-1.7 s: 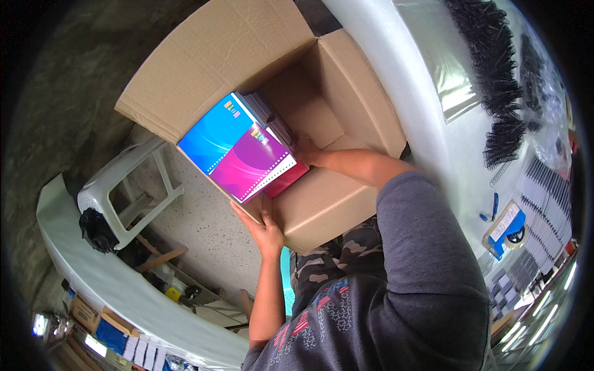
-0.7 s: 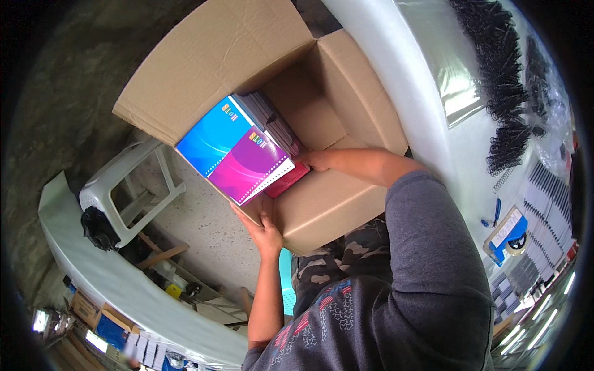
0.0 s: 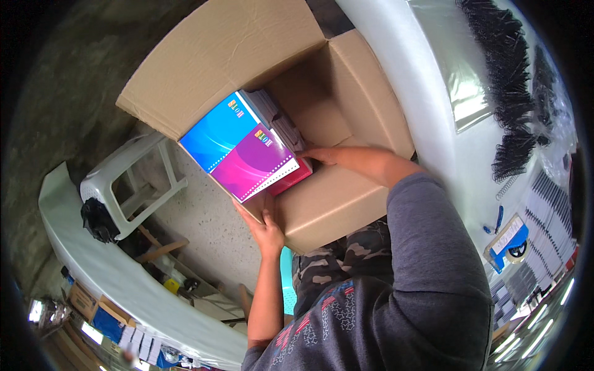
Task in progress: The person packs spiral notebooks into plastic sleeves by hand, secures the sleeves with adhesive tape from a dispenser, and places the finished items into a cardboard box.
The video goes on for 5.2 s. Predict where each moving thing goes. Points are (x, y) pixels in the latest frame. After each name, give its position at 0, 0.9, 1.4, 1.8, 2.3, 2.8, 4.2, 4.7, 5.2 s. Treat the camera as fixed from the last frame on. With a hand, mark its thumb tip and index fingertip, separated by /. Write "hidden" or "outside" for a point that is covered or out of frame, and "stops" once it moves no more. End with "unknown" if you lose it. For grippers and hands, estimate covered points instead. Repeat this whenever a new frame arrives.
stack of pink unbound notebooks: (292, 175) (295, 173) (318, 156) (329, 165) (386, 250) (443, 326) (532, 240) (540, 252) (547, 264)
bunch of black spiral coils: (506, 83) (506, 83) (506, 83) (506, 83) (506, 83) (506, 83) (506, 83) (473, 67) (499, 94)
right hand: (291, 160)/(286, 158) (297, 155)/(291, 150) (325, 142)/(327, 138) (337, 153)/(343, 142) (421, 243)/(391, 207) (448, 314)/(438, 295) (531, 257)/(527, 247) (518, 174)/(492, 159) (532, 135)/(505, 109)

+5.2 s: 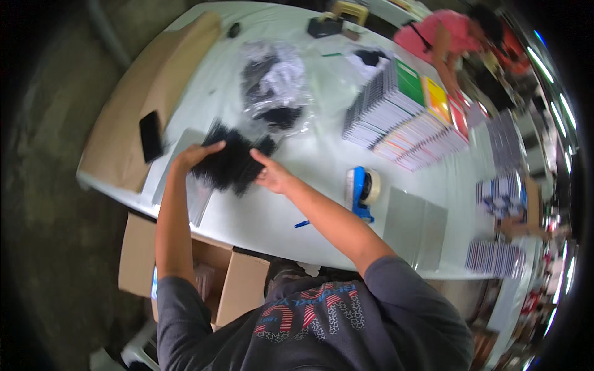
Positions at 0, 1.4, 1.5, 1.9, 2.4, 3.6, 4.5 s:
bunch of black spiral coils: (232, 160) (458, 138) (444, 134) (439, 127) hidden hidden hidden
stack of purple unbound notebooks: (202, 280) (202, 280) (202, 280) (202, 280) (202, 280) (202, 280) (192, 291)
left hand: (223, 146)/(212, 154) (468, 141)/(454, 131) (460, 140)/(441, 130) (458, 198)/(451, 184) (284, 225)/(270, 215) (183, 315)/(178, 319) (187, 302)/(173, 305)
right hand: (252, 150)/(245, 157) (464, 137)/(456, 137) (447, 135)/(450, 138) (436, 145)/(444, 141) (419, 214)/(419, 198) (204, 257)/(211, 266) (210, 267)/(210, 268)

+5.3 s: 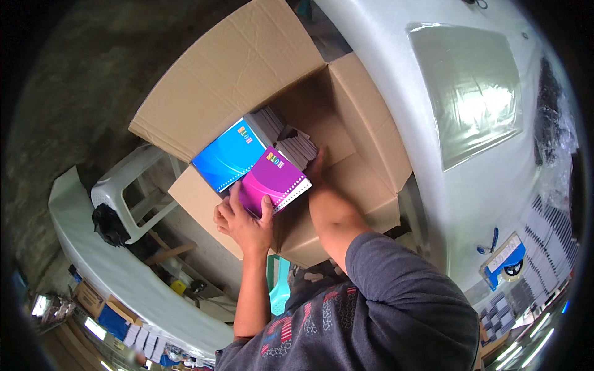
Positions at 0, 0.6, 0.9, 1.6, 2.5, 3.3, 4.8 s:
stack of purple unbound notebooks: (278, 178) (285, 181) (303, 183) (371, 217) hidden (542, 307) (557, 258)
left hand: (267, 200)/(231, 187) (279, 203)/(246, 180) (301, 212)/(267, 184) (378, 307)/(341, 291) unknown
right hand: (322, 144)/(301, 138) (319, 141)/(297, 137) (333, 131)/(304, 127) (366, 160)/(337, 140) (528, 285)/(545, 273) (525, 300)/(535, 283) (559, 276)/(562, 258)

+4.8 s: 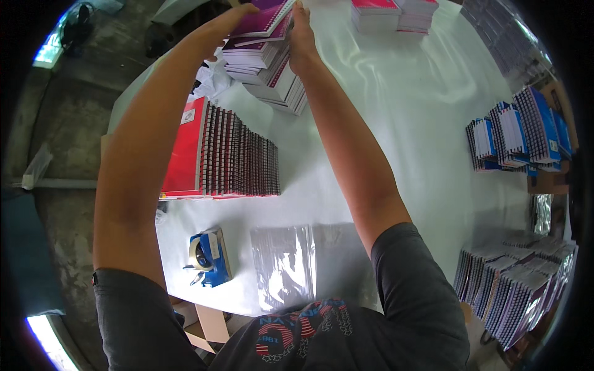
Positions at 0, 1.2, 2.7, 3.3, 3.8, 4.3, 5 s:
stack of purple unbound notebooks: (269, 56) (273, 68) stops
small stack of blue spiral notebooks: (536, 124) (536, 124) (536, 114) (304, 295) (320, 279) (322, 271) (318, 275)
blue tape dispenser: (210, 258) (210, 258) (210, 258) (210, 258) (210, 258) (210, 258) (213, 238)
left hand: (257, 6)/(247, 18) (295, 301)/(290, 279) (316, 298)/(313, 294) (282, 299)/(283, 261) (318, 285)/(306, 266) (324, 283)/(307, 275) (240, 251)/(212, 255)
right hand: (308, 4)/(302, 7) (321, 276)/(327, 248) (538, 117)/(529, 118) (322, 319)/(342, 266) (315, 299)/(327, 271) (319, 271)/(345, 278) (368, 271)/(385, 258)

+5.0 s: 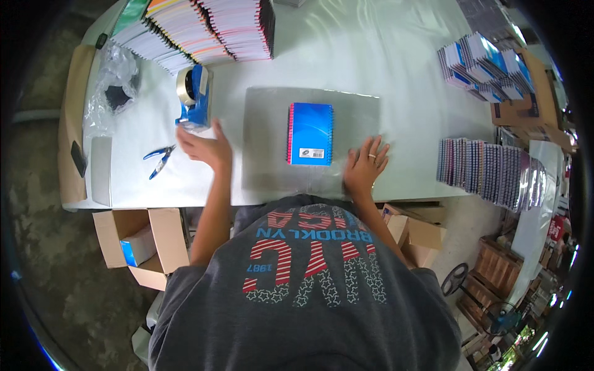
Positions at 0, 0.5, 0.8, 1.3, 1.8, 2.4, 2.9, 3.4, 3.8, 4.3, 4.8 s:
clear plastic wrapping sheet: (311, 141) (312, 141) (315, 139) (318, 144) (312, 142) (314, 141) (311, 143) (306, 143) (303, 145) (305, 149) (317, 130)
left hand: (218, 120)/(185, 124) (275, 137)/(261, 121) (271, 132)/(256, 117) (297, 144)/(289, 145) (290, 117)/(290, 94) (296, 139)/(295, 111) (310, 192)/(303, 156) (236, 153)/(233, 147) (166, 128)/(178, 125) (312, 132)/(287, 133) (301, 123)/(294, 98)
right hand: (352, 151)/(370, 139) (350, 146)/(358, 132) (350, 143)/(358, 129) (332, 148)/(339, 148) (304, 146)/(313, 147) (303, 145)/(309, 147) (309, 147)/(314, 152) (312, 151)/(311, 155) (310, 149)/(304, 116) (305, 150)/(302, 113) (321, 123)/(340, 97)

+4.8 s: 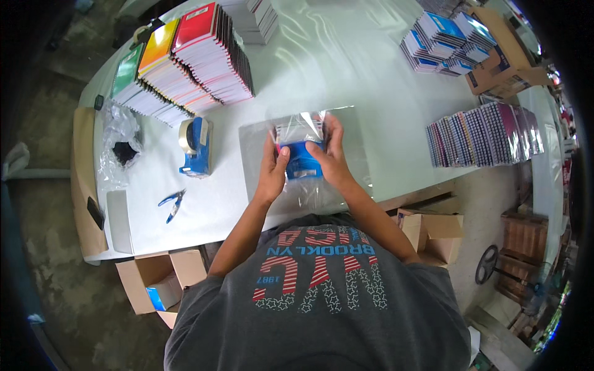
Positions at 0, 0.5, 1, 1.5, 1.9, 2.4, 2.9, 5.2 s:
small stack of blue spiral notebooks: (301, 148) (297, 142) (299, 141) (297, 137) (297, 137) (295, 136) (294, 140) (270, 145)
clear plastic wrapping sheet: (301, 147) (297, 142) (297, 146) (296, 143) (295, 142) (294, 142) (294, 143) (269, 139)
left hand: (291, 146)/(282, 126) (314, 158)/(299, 136) (301, 123)/(295, 111) (213, 147)/(199, 126) (207, 169)/(191, 172) (184, 194)/(185, 197) (299, 147)/(302, 168) (288, 169)/(263, 141)
right hand: (307, 141)/(321, 115) (307, 137)/(321, 114) (302, 155)/(295, 137) (304, 149)/(303, 130) (304, 146)/(302, 131) (302, 147)/(301, 131) (307, 150)/(295, 133) (274, 162)/(273, 138)

